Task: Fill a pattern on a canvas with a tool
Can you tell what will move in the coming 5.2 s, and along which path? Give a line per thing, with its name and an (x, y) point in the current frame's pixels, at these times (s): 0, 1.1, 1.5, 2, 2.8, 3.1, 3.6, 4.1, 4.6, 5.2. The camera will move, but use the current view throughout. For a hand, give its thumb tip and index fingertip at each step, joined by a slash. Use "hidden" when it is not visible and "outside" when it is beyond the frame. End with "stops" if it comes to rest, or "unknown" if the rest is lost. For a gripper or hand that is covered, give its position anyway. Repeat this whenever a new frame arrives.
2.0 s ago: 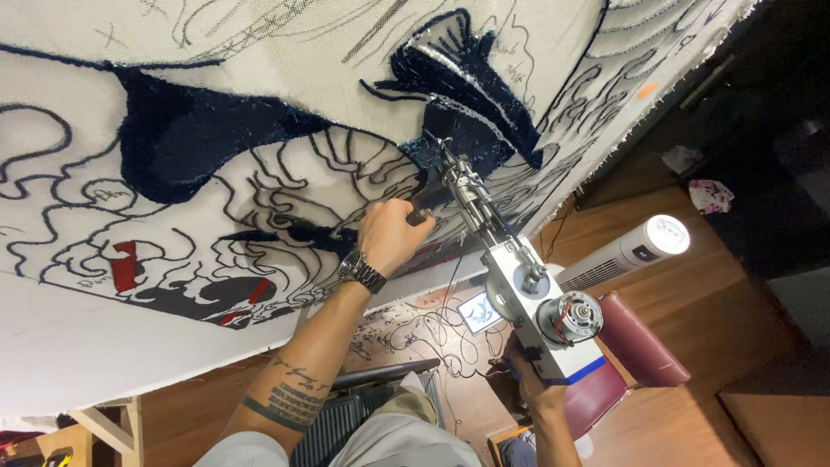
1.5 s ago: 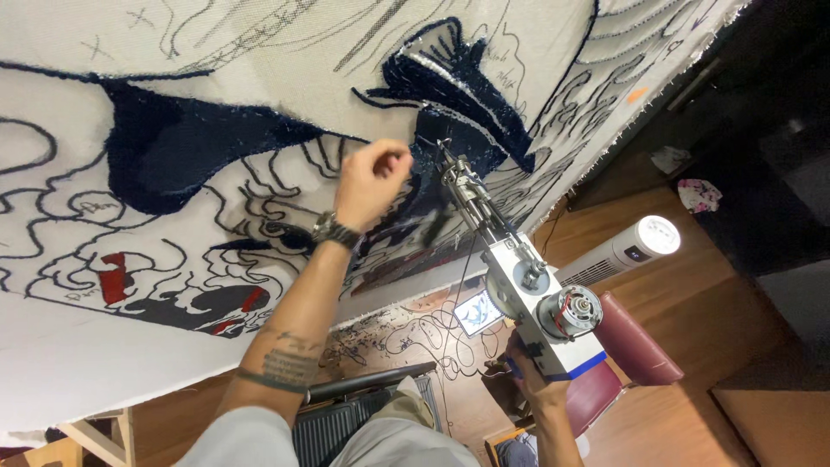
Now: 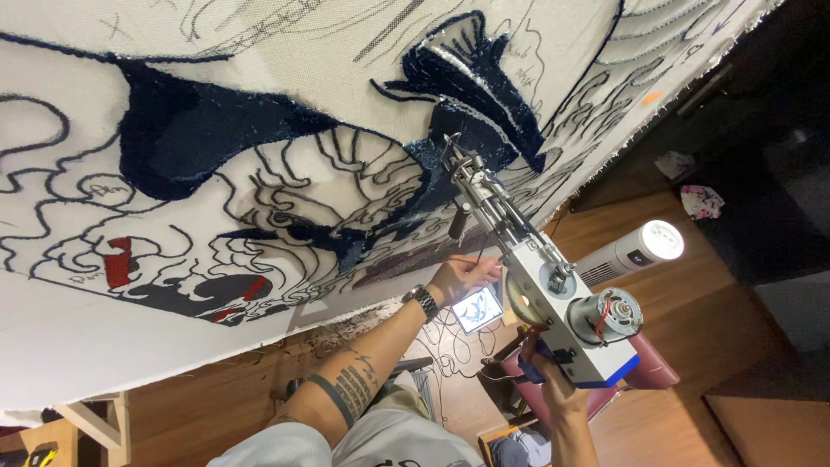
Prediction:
white and blue tufting gun: (545, 283) (528, 268) (521, 262) (513, 251) (493, 238) (492, 238) (496, 232) (499, 225) (507, 220) (550, 254)
dark yarn strand: (477, 266) (434, 244) (434, 244) (434, 244) (434, 244) (434, 244) (434, 244) (434, 244) (434, 244) (475, 246)
left hand: (493, 262)/(501, 271) (451, 248)/(448, 213) (443, 242)/(442, 221) (441, 223)/(442, 213) (419, 184)/(415, 190) (415, 181)/(405, 181) (419, 169)/(413, 174) (419, 157)/(414, 166) (421, 152)/(412, 171) (482, 219)/(484, 219)
right hand: (534, 354)/(537, 335) (520, 339)/(525, 317) (515, 333)/(519, 326) (507, 320)/(510, 308) (487, 301)/(489, 291) (486, 305)/(487, 293) (508, 296)/(503, 276) (496, 299)/(502, 278) (496, 294)/(501, 274) (548, 329)/(545, 310)

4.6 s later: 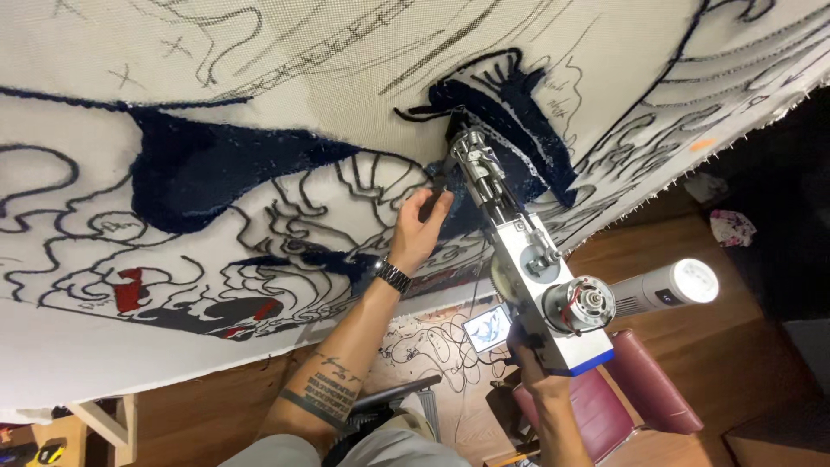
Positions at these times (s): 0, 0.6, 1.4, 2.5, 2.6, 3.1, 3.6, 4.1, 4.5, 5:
white and blue tufting gun: (533, 266) (582, 312) (584, 338) (556, 304) (550, 300) (533, 284) (519, 277) (505, 280) (508, 274) (515, 269)
dark yarn strand: (473, 288) (502, 307) (500, 330) (480, 309) (480, 308) (463, 296) (467, 283) (457, 293) (457, 293) hidden
left hand: (446, 193)/(435, 211) (508, 268)/(510, 266) (515, 309)/(509, 310) (494, 278)/(499, 276) (494, 276)/(499, 273) (486, 257)/(482, 255) (470, 236)/(466, 233) (445, 215)/(419, 229) (449, 205)/(416, 220) (450, 200)/(417, 210)
right hand: (516, 340)/(523, 318) (576, 395)/(573, 373) (580, 421)/(579, 411) (554, 384)/(558, 366) (549, 379)/(553, 360) (533, 363)/(532, 354) (512, 347)/(521, 338) (494, 339)/(497, 330) (497, 344)/(498, 329) (500, 330)/(503, 319)

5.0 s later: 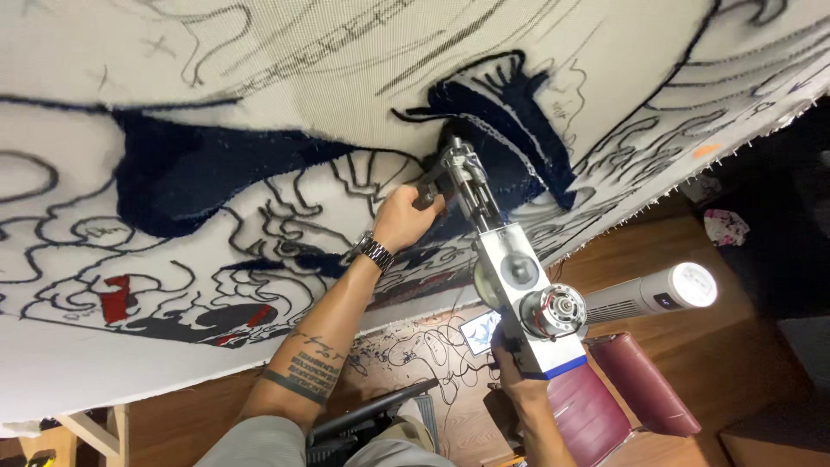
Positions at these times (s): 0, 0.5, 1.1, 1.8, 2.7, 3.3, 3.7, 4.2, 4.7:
white and blue tufting gun: (514, 270) (523, 263) (555, 271) (614, 327) (582, 316) (572, 312) (577, 317) (584, 314) (581, 311)
dark yarn strand: hidden hidden (486, 281) (508, 313) (475, 310) (468, 311) (479, 315) (473, 315) (470, 313)
left hand: (446, 200)/(412, 211) (453, 189)/(417, 205) (478, 220)/(482, 216) (535, 283)/(532, 286) (500, 282)/(492, 283) (489, 281)/(481, 283) (495, 294)/(502, 290) (495, 286)/(490, 288) (489, 283)/(479, 285)
right hand: (498, 332)/(502, 321) (508, 332)/(506, 341) (542, 352)/(552, 333) (602, 419)/(597, 391) (578, 402)/(571, 379) (570, 398)/(562, 374) (580, 408)/(579, 386) (584, 409)/(582, 384) (583, 405)/(579, 376)

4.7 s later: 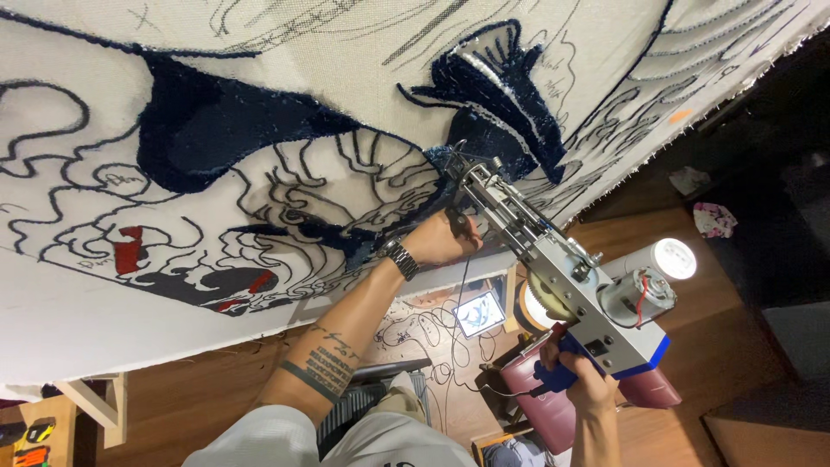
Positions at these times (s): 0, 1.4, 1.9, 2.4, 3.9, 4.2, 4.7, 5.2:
white and blue tufting gun: (567, 270) (551, 263) (544, 253) (497, 251) (506, 230) (510, 226) (519, 220) (529, 218)
dark yarn strand: (464, 275) (468, 262) (463, 258) (469, 261) stops
left hand: (483, 245)/(474, 247) (485, 245)/(479, 230) (487, 242)/(478, 230) (444, 210)/(429, 216) (426, 173)/(397, 187) (427, 166)/(400, 176) (429, 162)/(403, 178) (426, 149)/(418, 178)
right hand: (565, 355)/(563, 329) (551, 343)/(550, 318) (544, 334)/(542, 318) (511, 322)/(517, 313) (497, 294)/(502, 291) (501, 291)/(505, 275) (508, 292)/(510, 269) (508, 286)/(510, 292)

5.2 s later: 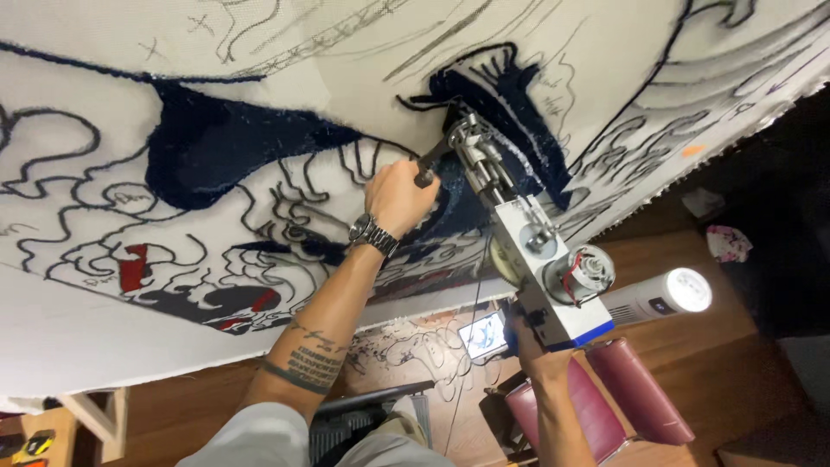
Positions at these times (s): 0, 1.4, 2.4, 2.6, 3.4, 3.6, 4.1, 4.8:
white and blue tufting gun: (530, 241) (579, 297) (550, 284) (541, 275) (508, 267) (506, 270) (511, 262) (523, 255)
dark yarn strand: (477, 288) (491, 313) (483, 302) (483, 295) (465, 290) stops
left hand: (427, 171)/(419, 200) (496, 281)/(505, 275) (487, 270)/(498, 267) (487, 262)/(493, 259) (452, 215)/(441, 224) (451, 211)/(442, 231) (459, 194)/(444, 221) (456, 195)/(447, 216)
right hand: (509, 310)/(512, 316) (576, 383)/(580, 360) (552, 365)/(553, 350) (544, 355)/(547, 341) (494, 346)/(508, 329) (493, 348)/(507, 324) (494, 340)/(502, 321) (506, 337)/(508, 319)

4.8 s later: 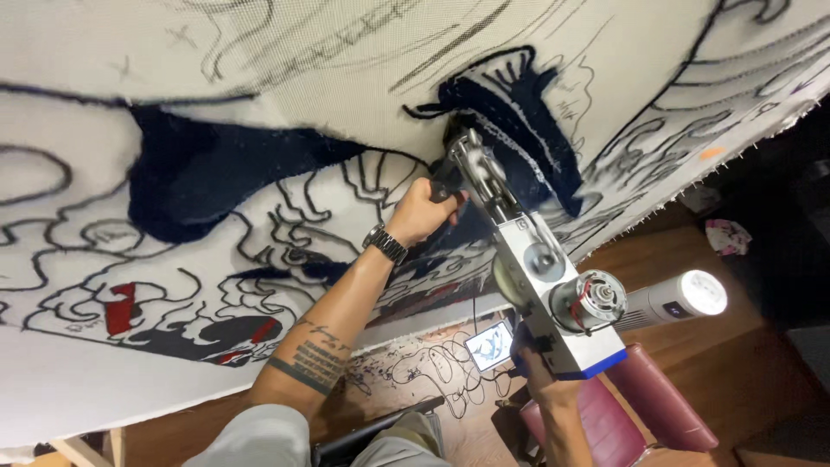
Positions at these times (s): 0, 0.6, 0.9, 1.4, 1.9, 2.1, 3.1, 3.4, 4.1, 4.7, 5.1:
white and blue tufting gun: (536, 263) (546, 257) (577, 287) (613, 356) (608, 321) (596, 316) (574, 301) (570, 296) (535, 274) (526, 271) (534, 267)
dark yarn strand: (475, 309) (496, 304) (507, 301) (510, 355) (504, 333) (497, 328) (481, 320) (477, 317) (470, 299) (477, 295) (487, 288)
left hand: (461, 203)/(452, 226) (479, 199)/(458, 222) (494, 256)/(509, 243) (531, 326)/(537, 325) (526, 307)/(521, 304) (513, 302)/(508, 297) (498, 297)/(493, 292) (495, 289)/(490, 284) (486, 249)/(467, 246) (467, 226)/(440, 226) (475, 225)/(443, 225)
right hand: (523, 352)/(523, 332) (530, 351)/(535, 334) (574, 388)/(571, 359) outside/(609, 429) (620, 435)/(617, 393) (609, 422)/(605, 385) (588, 404)/(580, 371) (582, 397)/(576, 364) (540, 367)/(537, 351) (516, 338)/(517, 330) (525, 338)/(524, 320)

